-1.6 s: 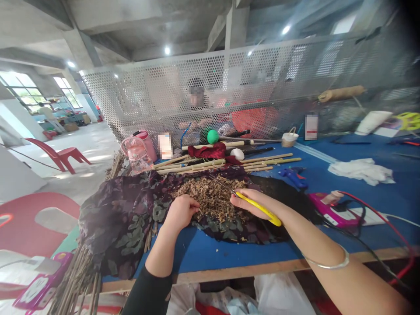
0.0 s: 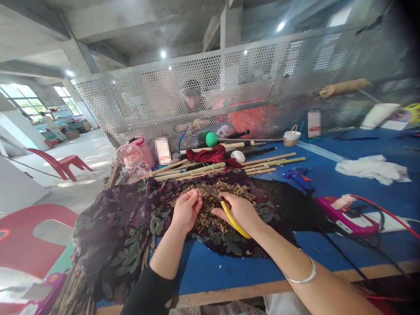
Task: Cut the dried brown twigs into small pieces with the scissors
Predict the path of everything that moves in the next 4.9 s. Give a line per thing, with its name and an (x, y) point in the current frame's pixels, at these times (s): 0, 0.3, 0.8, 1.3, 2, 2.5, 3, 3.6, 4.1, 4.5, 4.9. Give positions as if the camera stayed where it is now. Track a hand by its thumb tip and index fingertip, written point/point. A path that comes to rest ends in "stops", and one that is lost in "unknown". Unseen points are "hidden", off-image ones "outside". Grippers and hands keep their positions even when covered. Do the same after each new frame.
left hand: (199, 191)/(198, 192) (205, 194)/(203, 198) (208, 197)/(207, 201) (207, 197)/(207, 202) (208, 197)/(207, 198) (208, 198)/(205, 196) (210, 199)/(201, 198) (208, 199)/(197, 199) (206, 198)/(194, 200) (207, 201)/(196, 198) (205, 201)/(194, 201)
right hand: (215, 208)/(218, 197) (212, 212)/(216, 199) (211, 213)/(215, 202) (212, 213)/(217, 209) (212, 211)/(218, 207) (211, 217)/(216, 200) (210, 218)/(215, 199) (210, 215)/(215, 202) stops

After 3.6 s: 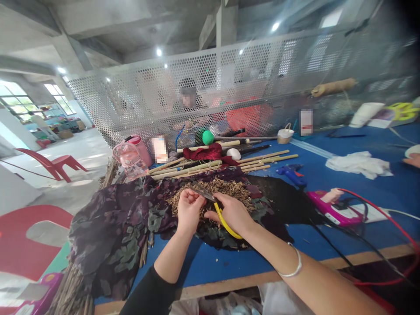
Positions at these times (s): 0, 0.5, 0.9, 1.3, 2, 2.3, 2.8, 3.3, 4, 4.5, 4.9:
scissors with yellow and red handles: (217, 206) (216, 205) (216, 205) (217, 206) (217, 206) (217, 206) (233, 193) (234, 190) (219, 201) stops
left hand: (205, 195)/(194, 196) (203, 194)/(191, 196) (204, 197)/(193, 195) (202, 197)/(191, 198) (201, 197)/(192, 197) (200, 197)/(191, 198) (224, 226)/(223, 217) (204, 202)/(200, 196) (193, 187)/(187, 186) (201, 194)/(192, 189) (201, 193)/(189, 193)
right hand: (207, 211)/(211, 199) (206, 213)/(212, 198) (206, 215)/(211, 197) (208, 212)/(212, 200) (207, 214)/(213, 199) (209, 213)/(213, 199) (220, 194)/(226, 183) (224, 190)/(228, 180) (210, 211)/(213, 192) (209, 209)/(212, 193) (209, 208)/(214, 196)

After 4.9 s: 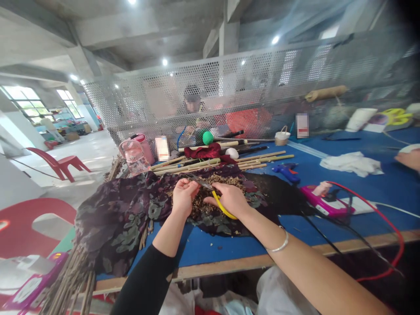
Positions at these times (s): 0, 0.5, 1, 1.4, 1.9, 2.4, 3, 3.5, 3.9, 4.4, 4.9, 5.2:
scissors with yellow and red handles: (215, 194) (213, 194) (214, 194) (215, 194) (232, 180) (241, 175) (225, 184) (217, 191) stops
left hand: (198, 182)/(188, 183) (197, 181)/(187, 181) (199, 182)/(188, 184) (196, 183)/(187, 184) (208, 186)/(209, 183) (234, 194)/(236, 191) (197, 179)/(196, 178) (200, 180)/(197, 181) (201, 181)/(198, 184) (201, 182)/(198, 186) stops
right hand: (206, 197)/(211, 188) (205, 201)/(210, 186) (206, 197)/(211, 187) (215, 196)/(213, 190) (223, 182)/(226, 171) (231, 174)/(235, 167) (217, 187)/(220, 178) (207, 200)/(212, 184) (207, 197)/(213, 188) (206, 199)/(213, 190) stops

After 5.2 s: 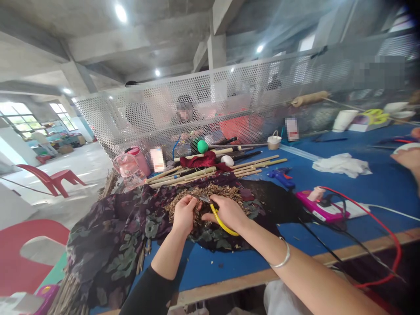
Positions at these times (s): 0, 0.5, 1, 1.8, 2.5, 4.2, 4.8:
dark red cloth: (199, 161) (199, 161) (199, 161) (199, 161) (199, 161) (310, 149) (315, 163)
left hand: (199, 197)/(197, 201) (198, 196)/(196, 200) (198, 198)/(197, 201) (199, 198)/(200, 201) (192, 195)/(193, 197) (186, 197)/(185, 192) (188, 200)/(185, 196)
right hand: (203, 216)/(208, 200) (204, 214)/(210, 204) (202, 216)/(209, 203) (202, 215)/(209, 203) (204, 210)/(213, 201) (244, 165)/(245, 163) (219, 214)/(217, 198)

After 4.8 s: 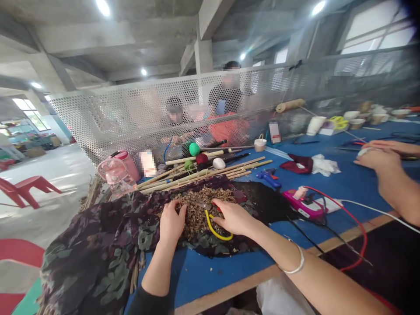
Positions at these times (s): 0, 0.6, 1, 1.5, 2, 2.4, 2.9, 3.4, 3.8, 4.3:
scissors with yellow and red handles: (212, 217) (217, 204) (224, 200) (236, 194) (234, 193) (212, 204) (209, 209) stops
left hand: (184, 205)/(179, 202) (186, 207)/(187, 203) (185, 205)/(183, 193) (199, 201)/(199, 201) (203, 197)/(204, 200) (190, 194)/(193, 198) (197, 200)/(199, 201) stops
right hand: (215, 218)/(212, 202) (214, 213)/(212, 203) (213, 207)/(217, 203) (224, 190)/(228, 202) (226, 192)/(227, 200) (206, 215)/(204, 195) (202, 227)/(202, 200) (201, 226)/(201, 203) (201, 222)/(202, 207) (202, 222)/(202, 206)

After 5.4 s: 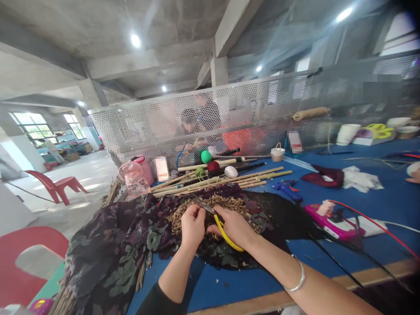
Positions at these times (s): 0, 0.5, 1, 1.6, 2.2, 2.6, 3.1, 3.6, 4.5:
scissors with yellow and red handles: (217, 217) (229, 204) (257, 197) (249, 199) (244, 197) (258, 204) (258, 202) (220, 197) (215, 218)
left hand: (204, 207)/(207, 212) (193, 203)/(194, 205) (196, 217)/(199, 215) (195, 217)/(200, 218) (208, 216)/(208, 208) (243, 231)/(246, 230) (223, 204)/(221, 207) (200, 204)/(199, 202) (199, 206)/(193, 200)
right hand: (209, 225)/(212, 213) (217, 204)/(221, 209) (242, 188)/(247, 202) (235, 195)/(246, 207) (234, 199)/(235, 199) (261, 205)/(258, 200) (259, 204)/(256, 199) (222, 202)/(218, 196) (205, 227)/(209, 206)

